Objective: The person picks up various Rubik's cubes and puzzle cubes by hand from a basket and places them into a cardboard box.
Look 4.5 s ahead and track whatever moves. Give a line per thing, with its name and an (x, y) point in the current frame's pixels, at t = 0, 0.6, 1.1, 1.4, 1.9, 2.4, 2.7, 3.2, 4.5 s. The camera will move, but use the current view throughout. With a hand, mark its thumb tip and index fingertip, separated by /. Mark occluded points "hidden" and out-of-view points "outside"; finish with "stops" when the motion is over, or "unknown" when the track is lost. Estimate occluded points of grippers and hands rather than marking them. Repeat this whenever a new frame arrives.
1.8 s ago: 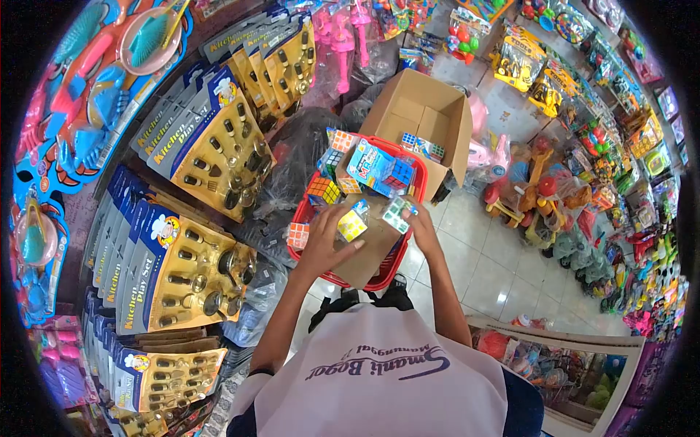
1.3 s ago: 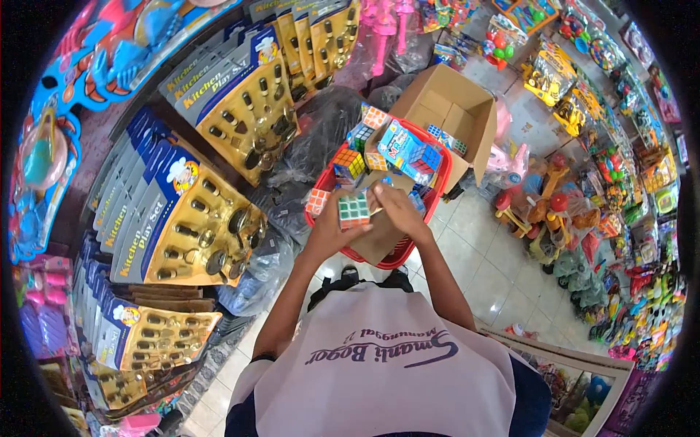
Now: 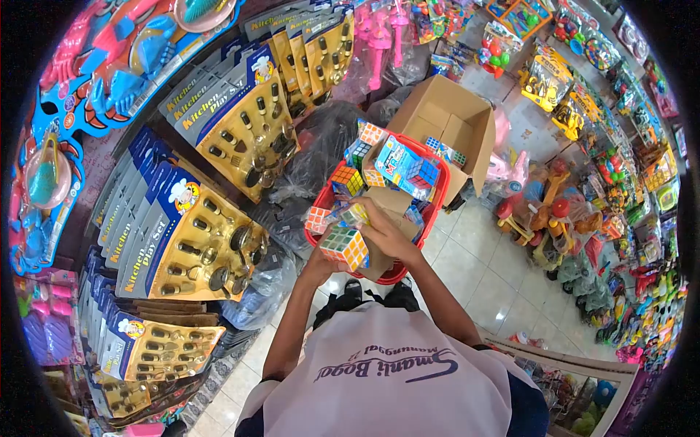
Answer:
wrapped puzzle cube with blue header: (353, 216) (283, 231) (316, 208) (391, 175) (460, 168) (466, 126) (448, 101) (423, 99) hidden
wrapped puzzle cube with green and orange faces: (345, 247) (275, 259) (303, 237) (373, 202) (448, 191) (459, 140) (442, 110) (408, 94) (407, 111)
wrapped puzzle cube with orange and yellow faces: (317, 220) (314, 221) (358, 197) (427, 186) (489, 191) (501, 168) (484, 141) (430, 131) (407, 151)
left hand: (351, 267)/(344, 225) (281, 275)/(266, 243) (307, 253)/(297, 224) (381, 220)/(358, 189) (460, 203)/(436, 182) (467, 145)/(447, 134) (446, 109)/(435, 107) (414, 90)/(407, 95) (415, 106)/(404, 112)
right hand: (360, 224)/(354, 202) (319, 233)/(316, 204) (360, 212)/(364, 177) (428, 198)/(432, 166) (503, 186)/(490, 180) (507, 168)/(500, 163) (490, 148)/(483, 137) (431, 135)/(425, 127) (413, 152)/(406, 144)

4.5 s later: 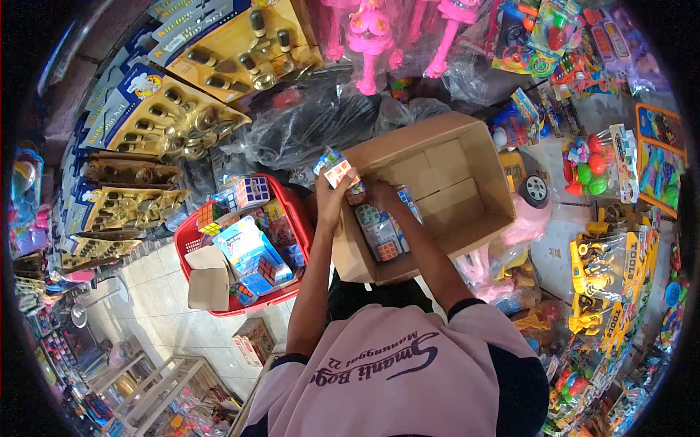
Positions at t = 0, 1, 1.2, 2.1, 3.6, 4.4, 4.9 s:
wrapped puzzle cube with blue header: hidden (387, 186) (383, 185) (371, 179) hidden (373, 181) (373, 181)
wrapped puzzle cube with green and orange faces: (338, 172) (349, 171) (350, 167) (344, 164) (408, 172) (388, 177) (387, 178)
left hand: (351, 174)/(341, 166) (363, 175)/(342, 163) (360, 172)/(345, 166) (355, 165)/(343, 163) (388, 202)/(384, 176) (379, 208)/(380, 183) (380, 209)/(379, 188)
right hand: (364, 197)/(368, 181) (389, 186)/(392, 172) (384, 191)/(388, 172) (373, 185)/(385, 162) (403, 178)/(413, 161) (387, 186)/(400, 173) (393, 187)/(401, 178)

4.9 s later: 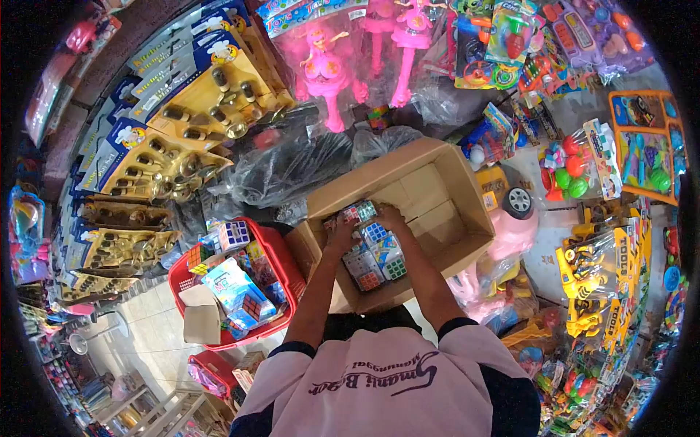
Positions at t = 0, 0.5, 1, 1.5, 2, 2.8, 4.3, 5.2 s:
puzzle cube in clear blister pack: hidden hidden (270, 314) (270, 314) (270, 314) (270, 314) (253, 350) (198, 305)
blue carded pack with blue cube: (238, 294) (238, 294) (238, 294) (238, 294) (238, 294) (238, 294) (228, 307) (223, 320)
left hand: (360, 241)/(357, 221) (353, 304)/(355, 309) (330, 331)/(327, 326) (317, 329)/(315, 324) (291, 358)/(291, 352) (221, 393)/(226, 389) (209, 321)/(215, 318) (170, 306)/(184, 304)
right hand: (372, 219)/(379, 208) (411, 289)/(404, 286) (382, 324)/(383, 325) (355, 350)/(356, 348) (320, 382)/(319, 380) (267, 367)/(268, 363) (235, 384)/(236, 390) (173, 331)/(176, 322)

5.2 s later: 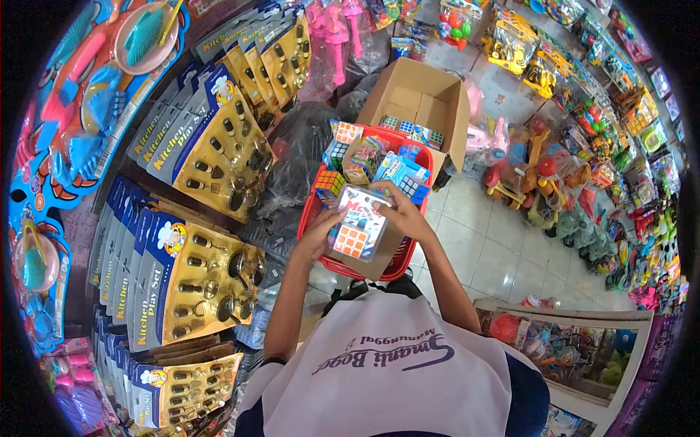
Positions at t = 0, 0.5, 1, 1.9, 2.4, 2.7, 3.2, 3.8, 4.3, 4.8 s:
puzzle cube in clear blister pack: (358, 224) (322, 222) (308, 226) (339, 235) (312, 238) (311, 239) (322, 238) (437, 197) (482, 185) (469, 144)
cardboard-backed puzzle cube pack: (376, 256) (372, 239) (394, 217) (360, 210) (309, 204) (310, 203) (328, 201) (459, 163) (499, 157) (480, 116)
cardboard-backed blue pack with red cube: hidden hidden (398, 276) (398, 276) (398, 276) (390, 255) (528, 234) (658, 117) (636, 98) (587, 40)
left hand: (344, 210)/(353, 209) (309, 212)/(316, 210) (292, 214)/(305, 214) (326, 222)/(335, 225) (297, 231)/(306, 228) (297, 230)/(307, 229) (307, 222)/(315, 219) (447, 174)/(446, 183) (498, 162)/(495, 169) (478, 118)/(477, 123)
right hand: (376, 206)/(373, 190) (398, 222)/(402, 216) (408, 210)/(408, 206) (379, 201)/(370, 200) (379, 222)/(385, 199) (374, 232)/(376, 220) (432, 185)/(426, 175) (503, 157)/(497, 148) (523, 141)/(516, 136) (495, 100)/(496, 98)

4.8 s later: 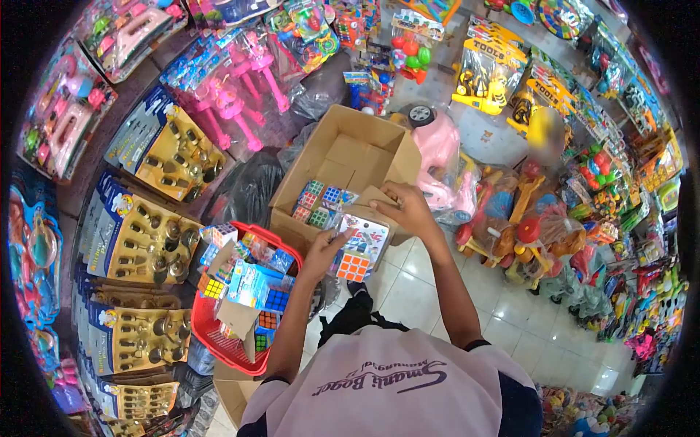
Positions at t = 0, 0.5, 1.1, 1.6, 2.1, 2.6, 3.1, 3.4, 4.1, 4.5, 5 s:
puzzle cube in clear blister pack: (359, 249) (313, 194) (310, 172) (318, 175) (307, 186) (307, 185) (320, 176) (332, 168) (336, 160) (335, 172) (337, 169)
cardboard-backed puzzle cube pack: (372, 216) (319, 162) (312, 151) (317, 154) (299, 164) (299, 166) (316, 158) (327, 152) (336, 148) (343, 139) (348, 156)
cardboard-backed blue pack with red cube: (377, 201) (319, 127) (327, 116) (338, 113) (355, 143) (349, 154) (371, 158) (371, 159) (362, 170) stops
left hand: (349, 232)/(355, 233) (301, 181)/(309, 185) (296, 161)/(303, 163) (305, 168)/(312, 171) (294, 182)/(299, 183) (294, 182)/(301, 183) (307, 171)/(312, 172) (320, 163)/(325, 165) (324, 155)/(330, 157) (319, 168)/(323, 171) (325, 163)/(327, 168)
right hand: (375, 206)/(384, 198) (361, 132)/(352, 141) (337, 124)/(323, 134) (353, 120)/(341, 119) (363, 154)/(360, 146) (358, 166)/(354, 154) (383, 167)/(374, 154) (377, 163)/(375, 156) (349, 145)/(342, 148) (356, 132)/(353, 132) (363, 133)/(362, 129)

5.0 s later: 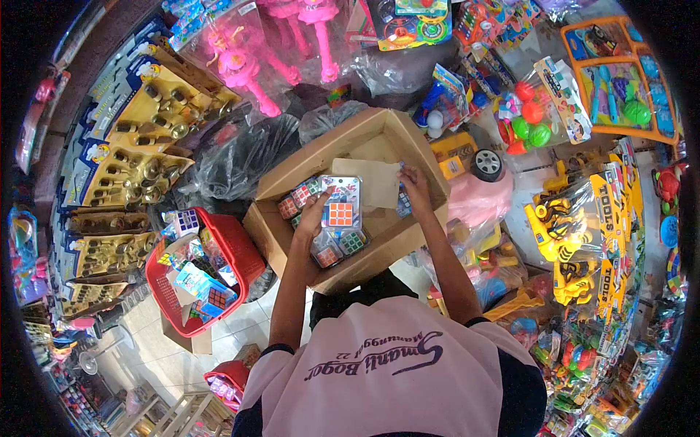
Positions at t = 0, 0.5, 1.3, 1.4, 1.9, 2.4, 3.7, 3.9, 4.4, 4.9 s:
puzzle cube in clear blister pack: (340, 202) (352, 206) (341, 209) (341, 209) (340, 209) (326, 201) (369, 218) stops
cardboard-backed puzzle cube pack: (367, 182) (381, 195) (397, 186) (397, 186) (403, 184) (403, 187) stops
left hand: (328, 191)/(332, 190) (345, 192)/(348, 195) (333, 196)/(336, 198) (333, 197)/(337, 198) (332, 197)/(336, 197) (310, 192)/(316, 188) (348, 244)/(348, 230) (348, 246)/(349, 231) (346, 248)/(349, 231) (347, 246)/(344, 228)
right hand: (397, 176)/(402, 166) (388, 186)/(387, 175) (411, 190)/(406, 171) (411, 193)/(408, 175) (387, 196)/(383, 170) (376, 193)/(379, 165) (372, 229)/(373, 207) (371, 229)/(374, 208) (372, 233)/(374, 211) (375, 235)/(374, 214)

